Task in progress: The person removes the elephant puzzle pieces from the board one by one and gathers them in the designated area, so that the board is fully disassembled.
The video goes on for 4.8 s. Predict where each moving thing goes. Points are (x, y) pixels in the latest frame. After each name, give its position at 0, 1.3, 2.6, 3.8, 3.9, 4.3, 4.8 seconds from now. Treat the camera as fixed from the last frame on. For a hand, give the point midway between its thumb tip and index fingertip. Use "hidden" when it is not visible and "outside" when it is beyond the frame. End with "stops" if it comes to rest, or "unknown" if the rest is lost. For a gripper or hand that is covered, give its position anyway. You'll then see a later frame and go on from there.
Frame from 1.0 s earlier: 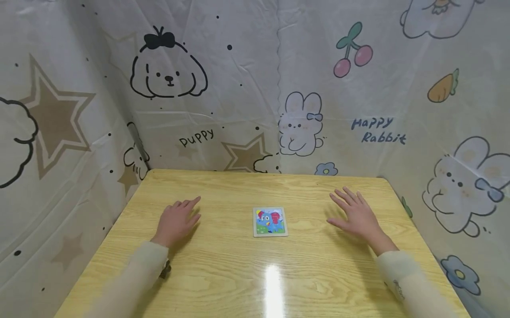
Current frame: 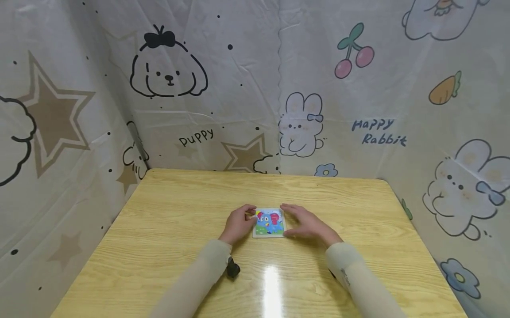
right hand: (281, 217) (280, 220) (272, 223) stops

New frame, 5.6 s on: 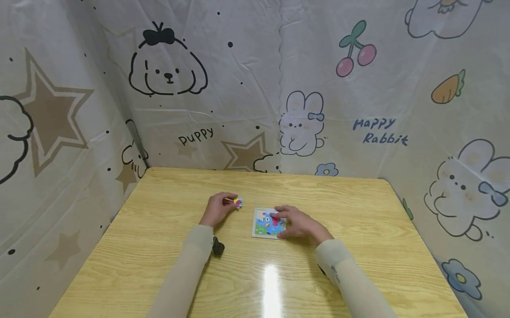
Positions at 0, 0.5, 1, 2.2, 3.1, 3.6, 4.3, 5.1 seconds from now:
blue elephant trunk puzzle piece: (261, 223) (261, 223) (261, 223) (261, 223) (261, 221) (261, 220) (260, 218) (248, 212)
left hand: (237, 200) (236, 202) (236, 203) (259, 217) (260, 218) (260, 218) (259, 216) (245, 209)

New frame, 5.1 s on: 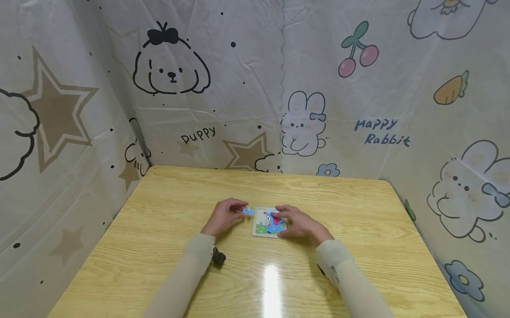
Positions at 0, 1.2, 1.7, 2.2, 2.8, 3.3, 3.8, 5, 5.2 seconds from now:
blue elephant trunk puzzle piece: (249, 211) (222, 201) stops
left hand: (246, 208) (221, 198) (222, 198) (222, 199) (222, 200) (221, 200) (230, 202) (261, 225) (261, 225)

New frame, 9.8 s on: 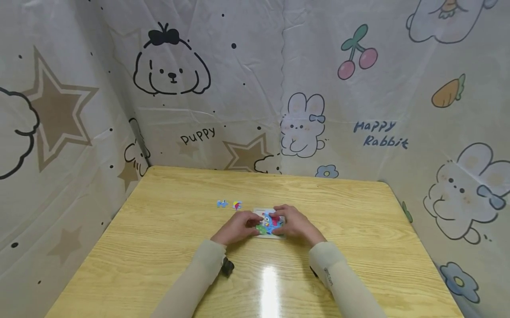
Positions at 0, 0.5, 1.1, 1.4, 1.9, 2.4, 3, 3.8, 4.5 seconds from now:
green grass puzzle piece: (261, 229) (261, 229) (261, 228) (261, 228) (260, 228) (251, 222) (230, 209) (208, 200) (208, 202)
left hand: (261, 225) (261, 224) (261, 224) (261, 225) (261, 224) (253, 218) (231, 206) (209, 197) (209, 198)

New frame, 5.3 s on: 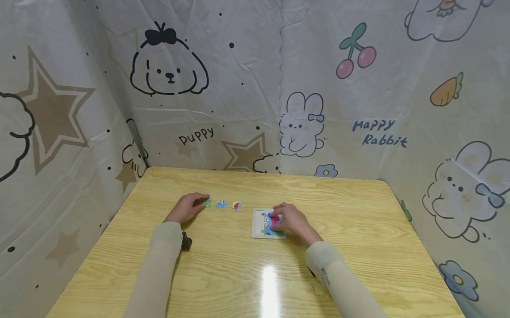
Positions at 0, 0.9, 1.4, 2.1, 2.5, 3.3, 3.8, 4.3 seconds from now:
left hand: (208, 200) (213, 196) (253, 206) (264, 213) stops

